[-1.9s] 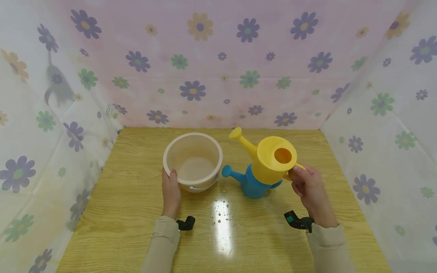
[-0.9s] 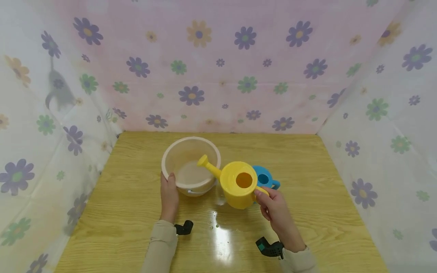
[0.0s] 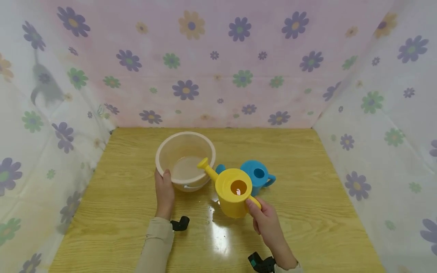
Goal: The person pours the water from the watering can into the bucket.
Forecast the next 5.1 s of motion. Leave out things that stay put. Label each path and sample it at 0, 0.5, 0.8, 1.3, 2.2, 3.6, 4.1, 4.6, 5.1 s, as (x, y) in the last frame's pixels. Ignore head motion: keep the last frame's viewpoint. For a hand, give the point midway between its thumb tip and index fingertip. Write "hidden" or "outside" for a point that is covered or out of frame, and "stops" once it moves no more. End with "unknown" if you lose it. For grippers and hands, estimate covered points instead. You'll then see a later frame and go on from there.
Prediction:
yellow watering can: (234, 192) (238, 187) (239, 183) (237, 181) (237, 182) (246, 164) (243, 150) (242, 138) (240, 133)
right hand: (252, 207) (257, 203) (258, 194) (256, 190) (255, 189) (268, 162) (266, 144) (263, 130) (260, 124)

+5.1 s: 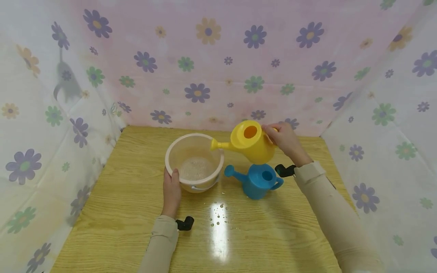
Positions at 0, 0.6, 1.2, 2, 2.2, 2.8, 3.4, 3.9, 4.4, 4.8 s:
right hand: (273, 134) (266, 135) (265, 132) (264, 126) (264, 126) (261, 127) (261, 126) (260, 125) stops

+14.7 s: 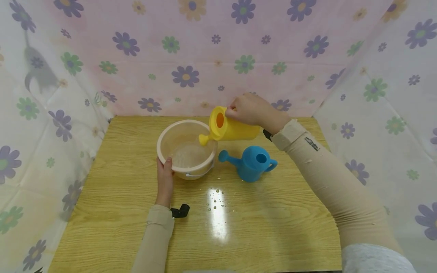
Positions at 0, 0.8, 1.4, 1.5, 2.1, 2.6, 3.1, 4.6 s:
yellow watering can: (233, 125) (232, 125) (232, 126) (232, 126) (232, 126) (232, 126) (237, 123) (246, 128)
right hand: (240, 113) (238, 114) (238, 114) (238, 114) (237, 114) (238, 114) (248, 111) (264, 120)

